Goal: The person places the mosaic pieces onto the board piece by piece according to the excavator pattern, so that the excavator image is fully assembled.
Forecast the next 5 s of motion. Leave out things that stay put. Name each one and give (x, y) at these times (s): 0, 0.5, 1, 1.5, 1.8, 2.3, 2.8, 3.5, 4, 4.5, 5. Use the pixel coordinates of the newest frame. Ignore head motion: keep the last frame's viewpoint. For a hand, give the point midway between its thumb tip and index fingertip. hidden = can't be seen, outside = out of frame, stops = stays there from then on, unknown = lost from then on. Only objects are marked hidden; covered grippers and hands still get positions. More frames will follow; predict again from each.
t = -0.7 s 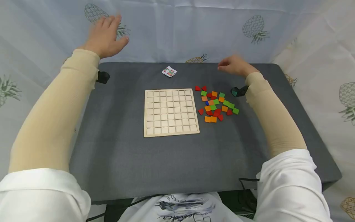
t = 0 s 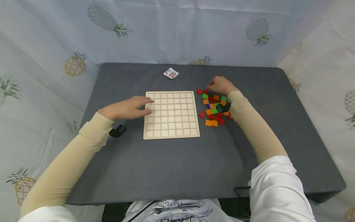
red quarter-circle tile: (206, 92) (206, 89) (205, 85) (188, 92) (187, 96) (187, 99) stops
salmon-orange square tile: (206, 102) (206, 102) (206, 102) (206, 102) (206, 102) (206, 102) (206, 102) (206, 102) (206, 101) (204, 92) (204, 90)
left hand: (151, 107) (161, 125) (166, 124) unknown
right hand: (208, 88) (206, 91) (205, 84) (188, 90) (187, 94) (185, 98) (185, 97) (203, 87) (206, 95) (208, 90) (205, 91)

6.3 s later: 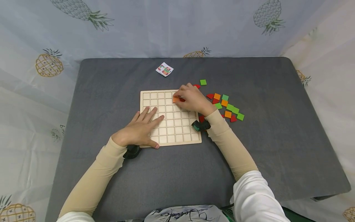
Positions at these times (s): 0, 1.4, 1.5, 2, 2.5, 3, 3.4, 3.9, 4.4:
red quarter-circle tile: (197, 86) (197, 86) (197, 86) (196, 87) (196, 87) (197, 86) (182, 89) (170, 98) (168, 101)
right hand: (174, 99) (174, 101) (175, 99) (193, 86) (196, 87) (195, 86) (181, 90) (170, 98) (167, 101)

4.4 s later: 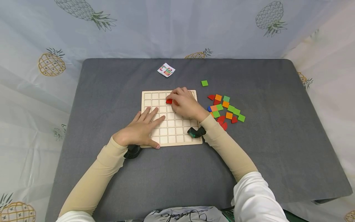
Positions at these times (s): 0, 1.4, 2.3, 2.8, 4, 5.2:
green square tile: (205, 83) hidden (205, 83) (204, 88) (185, 107) (184, 109)
right hand: (169, 101) (185, 91) (205, 83) (204, 87) (187, 106) (185, 104)

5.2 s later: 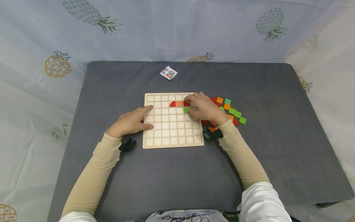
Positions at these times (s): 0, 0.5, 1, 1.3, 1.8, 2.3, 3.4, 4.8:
green square tile: (232, 111) (232, 111) (232, 111) (232, 111) (232, 111) (232, 111) (232, 111) (220, 100)
left hand: (151, 117) (151, 116) (151, 116) (151, 116) (151, 116) (149, 129) stops
right hand: (187, 106) (185, 103) (180, 105) (183, 101) (211, 93) (231, 98) (236, 108) (223, 100)

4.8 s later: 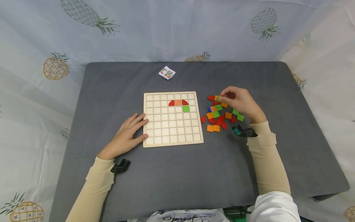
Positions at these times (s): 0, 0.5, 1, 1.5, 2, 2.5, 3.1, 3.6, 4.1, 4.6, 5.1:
green square tile: (218, 98) (201, 104) (189, 110) (187, 115) stops
green square tile: (219, 107) (219, 107) (219, 107) (219, 107) (219, 107) (219, 107) (219, 107) (218, 108) (218, 108) (215, 102) (196, 101)
right hand: (221, 98) (201, 102) (190, 109) (187, 113) (185, 114) (196, 105) (224, 101) (220, 109) (219, 109) (215, 103) (195, 102)

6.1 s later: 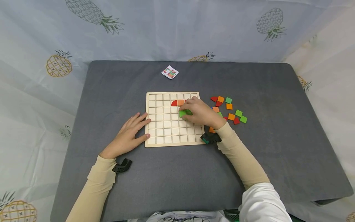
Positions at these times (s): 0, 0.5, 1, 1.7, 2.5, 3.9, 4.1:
mint-green square tile: (229, 101) (229, 101) (229, 101) (229, 101) (228, 100) (179, 108) (175, 114)
right hand: (181, 115) (180, 117) (186, 108) (225, 92) (230, 100) (180, 107) (175, 114)

